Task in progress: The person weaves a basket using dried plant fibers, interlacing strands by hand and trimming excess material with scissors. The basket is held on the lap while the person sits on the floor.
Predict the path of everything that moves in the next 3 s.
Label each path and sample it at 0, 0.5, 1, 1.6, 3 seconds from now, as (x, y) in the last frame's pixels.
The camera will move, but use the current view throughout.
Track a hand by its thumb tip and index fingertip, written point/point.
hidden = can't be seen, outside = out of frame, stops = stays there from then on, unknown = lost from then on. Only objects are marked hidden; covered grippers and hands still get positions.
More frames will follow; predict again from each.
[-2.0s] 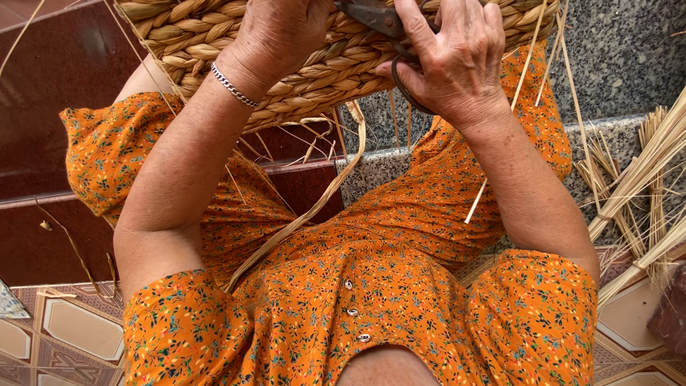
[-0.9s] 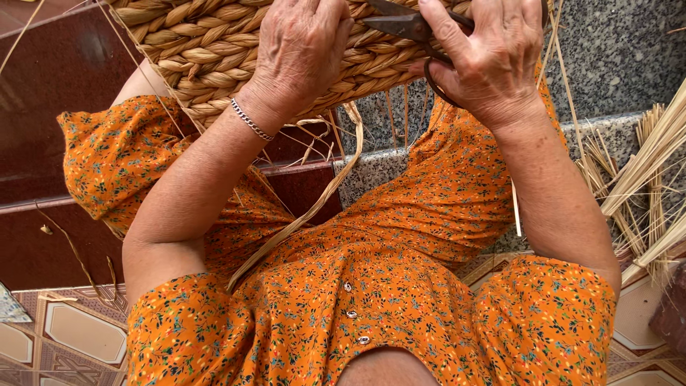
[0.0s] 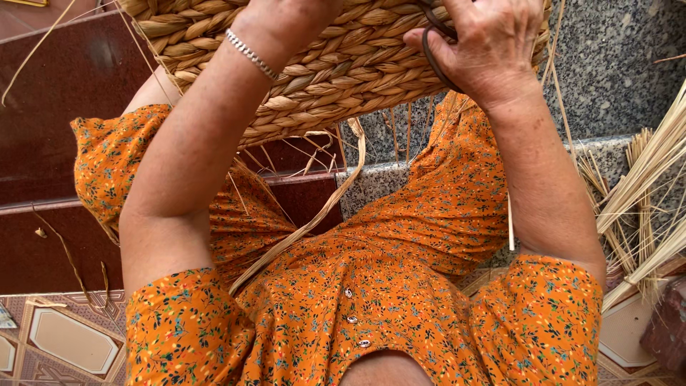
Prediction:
woven fiber basket: hidden hidden (337, 35) outside hidden
dark metal scissors: (434, 21) (410, 15) (400, 19) (410, 18) outside
right hand: (416, 39)/(441, 8) (397, 35)/outside (386, 51)/outside (392, 50)/outside (398, 31)/outside

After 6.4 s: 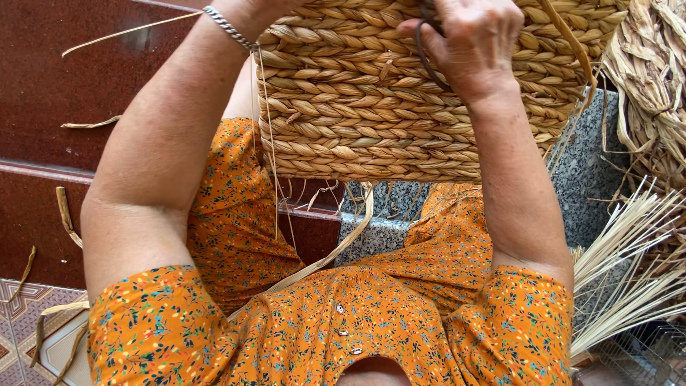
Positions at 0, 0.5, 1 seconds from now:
woven fiber basket: hidden (412, 95) (427, 103)
dark metal scissors: (428, 21) (460, 121) (355, 125)
right hand: (410, 33)/(437, 4) (435, 140)/(467, 97) (351, 155)/(351, 108)

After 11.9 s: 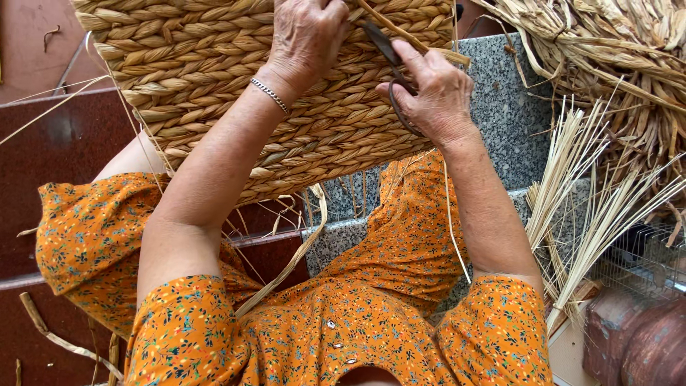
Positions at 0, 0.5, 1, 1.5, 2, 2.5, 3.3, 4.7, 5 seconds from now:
woven fiber basket: (273, 86) (272, 85) (271, 84) (270, 83) (278, 114) (303, 134) (293, 130) (297, 128) (302, 126)
dark metal scissors: (394, 62) (390, 62) (373, 55) (381, 81) (501, 198) (524, 228) (349, 153) (345, 154) (321, 176)
right hand: (380, 90)/(399, 40) (374, 86)/(387, 39) (389, 65)/(380, 32) (368, 97)/(382, 66) (480, 196)/(498, 177) (513, 217)/(526, 211) (346, 167)/(344, 139) (340, 168)/(339, 140) (319, 191)/(314, 162)

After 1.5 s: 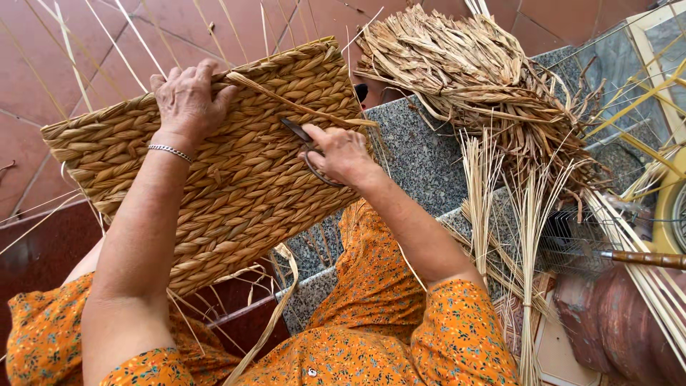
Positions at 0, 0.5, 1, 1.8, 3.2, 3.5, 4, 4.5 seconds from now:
woven fiber basket: (214, 166) (225, 190) (255, 201) (242, 200) (248, 197) (252, 194) (246, 198) (245, 199)
dark metal scissors: (309, 142) (441, 208) (471, 229) (300, 206) (296, 208) (279, 233) (267, 247) (273, 243)
left hand: (233, 90)/(213, 66) (117, 222)/(87, 203) (131, 237)/(152, 238) (139, 233)/(145, 220) (139, 238)/(151, 230) (152, 237)/(159, 233) (174, 240)/(172, 238) (177, 263)/(144, 261)
right hand: (302, 157)/(305, 130) (423, 213)/(434, 192) (458, 223)/(468, 214) (302, 219)/(292, 195) (296, 222)/(288, 198) (281, 247)/(270, 223) (272, 259)/(258, 236) (272, 266)/(260, 234)

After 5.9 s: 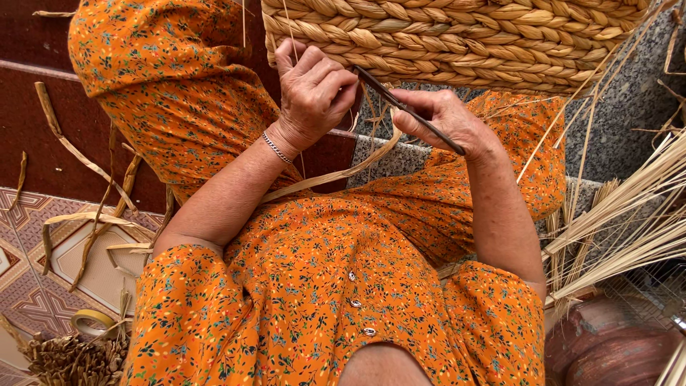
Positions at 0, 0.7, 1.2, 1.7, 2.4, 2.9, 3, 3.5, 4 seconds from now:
woven fiber basket: (450, 35) (450, 35) hidden hidden outside outside outside outside outside
dark metal scissors: (399, 104) (440, 130) (401, 122) (337, 50) (322, 26) (485, 53) (566, 69) outside outside
left hand: (353, 77)/(347, 81) (310, 109)/(299, 106) unknown
right hand: (393, 119)/(384, 95) (428, 152)/(428, 108) (382, 143)/(398, 91) (328, 79)/(332, 22) (323, 55)/(328, 3) (459, 72)/(497, 27) (533, 63)/(573, 29) outside outside

